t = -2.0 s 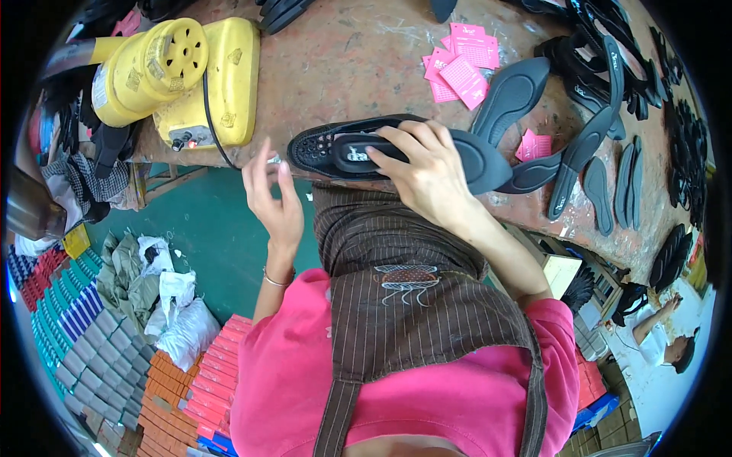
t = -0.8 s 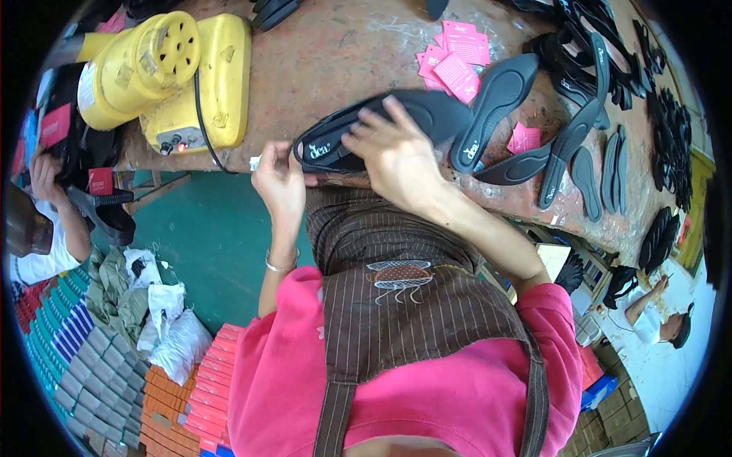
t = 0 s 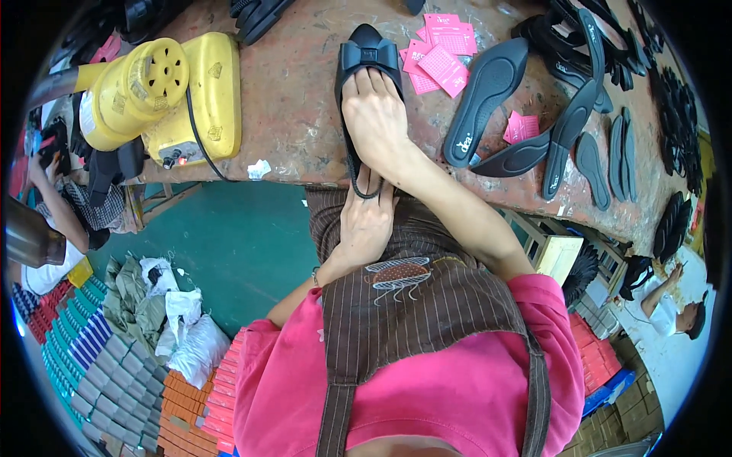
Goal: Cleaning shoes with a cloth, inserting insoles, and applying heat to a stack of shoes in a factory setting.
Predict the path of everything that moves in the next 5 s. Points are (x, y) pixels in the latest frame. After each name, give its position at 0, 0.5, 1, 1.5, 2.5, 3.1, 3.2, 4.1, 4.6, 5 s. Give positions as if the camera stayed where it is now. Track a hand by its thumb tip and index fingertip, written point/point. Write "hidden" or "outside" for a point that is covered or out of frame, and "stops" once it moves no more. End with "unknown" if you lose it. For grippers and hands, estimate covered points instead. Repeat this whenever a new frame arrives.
black slingback shoe with bow: (369, 105) (372, 99) (377, 99) (345, 85) hidden (278, 96) stops
black slingback shoe with bow: hidden hidden hidden outside outside (434, 150) (421, 150) (402, 153) (423, 148) (444, 128)
black insole with white logo: (371, 114) (372, 106) (377, 109) (342, 96) hidden (274, 106) stops
black insole with white logo: (414, 6) (414, 6) (414, 6) outside (533, 117) (526, 124) (481, 163) (418, 152) (428, 146) (444, 164)
left hand: (392, 201)/(390, 171) (392, 206)/(392, 177) (392, 200)/(390, 173) (356, 148)/(322, 111) outside (384, 121)/(385, 108) (330, 132)/(329, 116) (334, 145)/(331, 150) (360, 177)/(354, 185) (429, 241)/(426, 214)
right hand: (358, 113)/(359, 81) (364, 153)/(358, 115) (358, 99)/(364, 75) outside (513, 118)/(505, 91) (531, 158)/(535, 105) (457, 182)/(448, 150) (382, 176)/(352, 160) (452, 122)/(472, 90) (449, 196)/(457, 191)

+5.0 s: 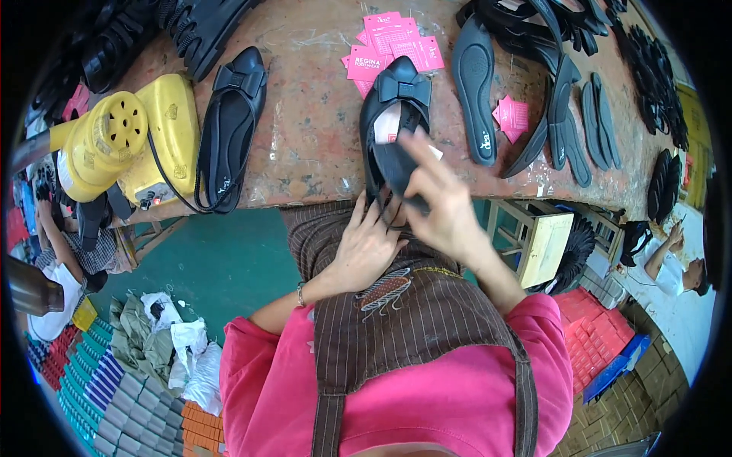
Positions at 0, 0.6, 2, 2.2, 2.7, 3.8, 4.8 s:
black slingback shoe with bow: (395, 128) (392, 127) (389, 124) (390, 125) (387, 122) (218, 128) (229, 128)
black insole with white logo: (398, 166) (392, 138) (390, 134) (390, 135) (387, 134) (215, 143) (226, 140)
black insole with white logo: (475, 89) (475, 89) (475, 89) (475, 89) (475, 89) (568, 123) (531, 146)
left hand: (404, 244)/(396, 217) (402, 229)/(396, 203) (392, 220)/(394, 188) (386, 224)/(392, 182) (394, 220)/(396, 177) (188, 155)/(180, 140) outside
right hand: (413, 196)/(418, 190) (391, 152)/(384, 111) (387, 141)/(382, 104) (382, 120)/(385, 99) (378, 115)/(378, 102) (573, 137)/(569, 89) (558, 142)/(507, 110)

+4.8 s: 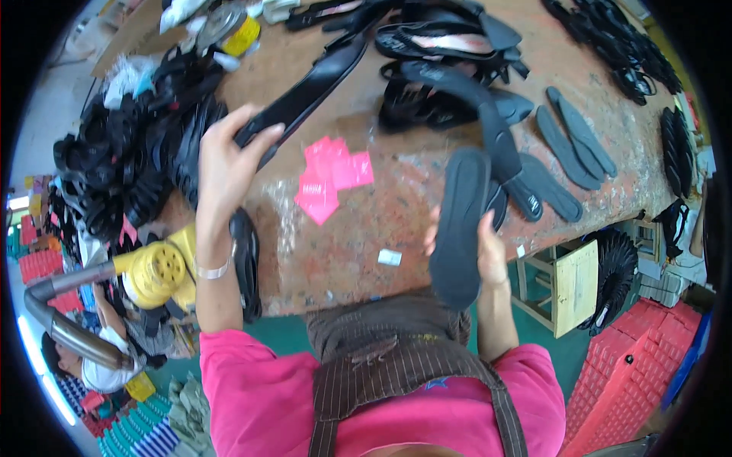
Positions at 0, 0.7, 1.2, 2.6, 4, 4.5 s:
black slingback shoe with bow: (303, 97) (344, 265) (346, 264) (359, 234) (354, 239) (175, 234)
black insole with white logo: (460, 228) (356, 265) (352, 265) (363, 271) (355, 250) (182, 241)
black insole with white logo: (507, 162) (507, 162) (507, 162) (507, 162) (507, 162) (517, 150)
left hand: (278, 130)/(268, 125) (314, 298)/(289, 283) (314, 284)/(299, 276) (391, 324)/(379, 297) (315, 285)/(319, 291) (189, 258)/(188, 257)
right hand: (491, 210)/(439, 196) (345, 281)/(330, 276) (338, 285)/(323, 275) (374, 292)/(365, 281) (444, 226)/(441, 203) (518, 182)/(530, 180)

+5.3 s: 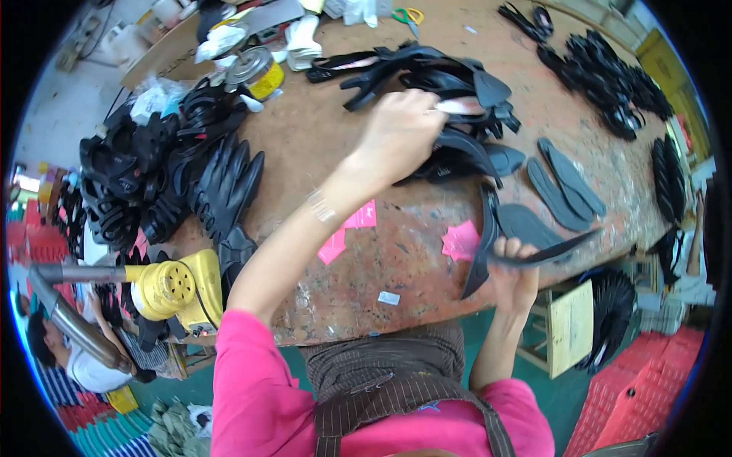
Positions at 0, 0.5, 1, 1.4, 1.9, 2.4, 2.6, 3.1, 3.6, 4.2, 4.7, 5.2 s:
black slingback shoe with bow: (452, 109) (379, 144) (344, 310) (349, 309) (356, 310) (355, 306) (364, 294) (370, 283) (373, 280) (375, 278) (364, 274) (358, 279)
black insole with white logo: (540, 254) (474, 275) (381, 320) (353, 312) (351, 313) (356, 306) (353, 299) (366, 295) (370, 291) (377, 287) (365, 283) (357, 290)
left hand: (432, 128)/(432, 119) (337, 211)/(339, 202) (288, 336)/(280, 322) (314, 322)/(296, 309) (310, 313)/(305, 308) (300, 308)/(301, 311) (336, 332)/(330, 339) (386, 357)/(377, 335) (381, 350)/(376, 331) (375, 351)/(373, 323) (376, 353)/(372, 321) (341, 295)/(330, 295)
right hand: (532, 263)/(518, 261) (500, 256)/(476, 231) (377, 334)/(356, 313) (338, 322)/(325, 312) (337, 321)/(322, 309) (346, 324)/(331, 313) (364, 258)/(360, 237) (366, 291)/(354, 263) (361, 274)/(359, 256) (368, 278)/(370, 247) (352, 265)/(361, 261) (483, 200)/(484, 186)

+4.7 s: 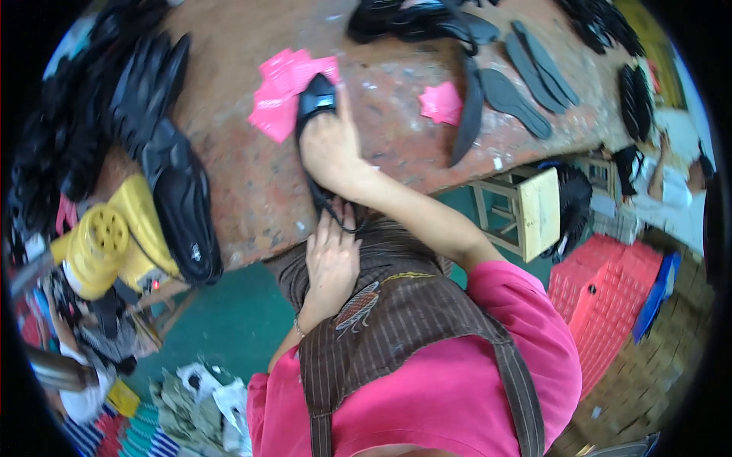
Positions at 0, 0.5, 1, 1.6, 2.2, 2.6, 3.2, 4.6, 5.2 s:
black slingback shoe with bow: (326, 149) (321, 154) (178, 202) (185, 191) (187, 183) (187, 196) stops
black slingback shoe with bow: hidden outside outside (390, 3) (342, 164) (345, 162) (324, 182) (338, 166) (337, 161)
black insole with white logo: (328, 160) (322, 168) (182, 215) (187, 205) (189, 197) (186, 209) stops
black insole with white logo: (440, 14) (440, 14) outside outside (385, 181) (427, 107) (326, 183) (329, 171) (326, 171)
left hand: (357, 243)/(346, 203) (303, 177)/(289, 181) (160, 233)/(154, 231) (154, 223)/(148, 221) (172, 228)/(154, 208) (325, 212)/(273, 168) (280, 220)/(252, 201) (363, 251)/(354, 240) (373, 249)/(360, 218)
right hand: (310, 140)/(319, 135) (468, 56)/(468, 44) (494, 1)/outside outside (373, 168)/(355, 143) (444, 115)/(431, 60) (310, 202)/(290, 198) (347, 142)/(353, 119) (338, 173)/(324, 133)

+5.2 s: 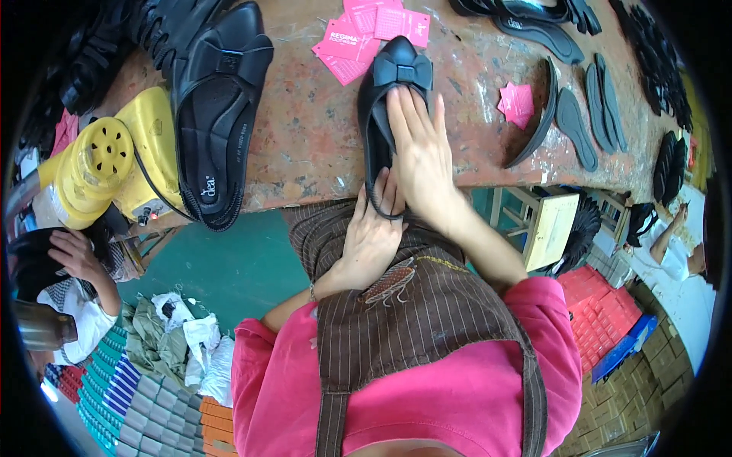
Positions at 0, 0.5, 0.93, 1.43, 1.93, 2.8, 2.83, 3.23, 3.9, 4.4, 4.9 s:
black slingback shoe with bow: hidden hidden hidden hidden (203, 119) (261, 285) (274, 303) (270, 354) (158, 295) (138, 312) (153, 332)
black slingback shoe with bow: hidden hidden hidden hidden (218, 106) (275, 271) (284, 287) (259, 339) (170, 285) (145, 296) (158, 310)
black slingback shoe with bow: hidden hidden hidden hidden (232, 88) (295, 252) (301, 270) (245, 273) (172, 273) (147, 285) (158, 296)
black slingback shoe with bow: (223, 120) (223, 120) (223, 120) (223, 120) (248, 71) (334, 214) (331, 235) (272, 240) (185, 248) (151, 260) (159, 273)
black slingback shoe with bow: (395, 123) (401, 123) (403, 120) (406, 128) (292, 55) (366, 189) (343, 225) (285, 321) (171, 241) (138, 255) (145, 259)
black insole with white logo: (395, 135) (400, 135) (402, 132) (405, 142) (279, 72) hidden hidden hidden hidden hidden hidden
left hand: (404, 224)/(400, 189) (399, 227)/(400, 205) (395, 219)/(399, 177) (201, 215)/(213, 206) (182, 179)/(194, 158) (267, 219)/(272, 189) (270, 223)/(277, 192) (218, 288)/(227, 259) (138, 335)/(131, 288) (130, 362)/(118, 320) (156, 371)/(143, 339)
right hand: (397, 138)/(397, 91) (400, 157)/(398, 100) (392, 117)/(391, 91) (432, 138)/(447, 121) (289, 91)/(291, 66) (309, 185)/(258, 188) (296, 204)/(247, 214) (217, 279)/(156, 257) (158, 273)/(159, 249) (140, 265)/(146, 253) (154, 264)/(164, 263)

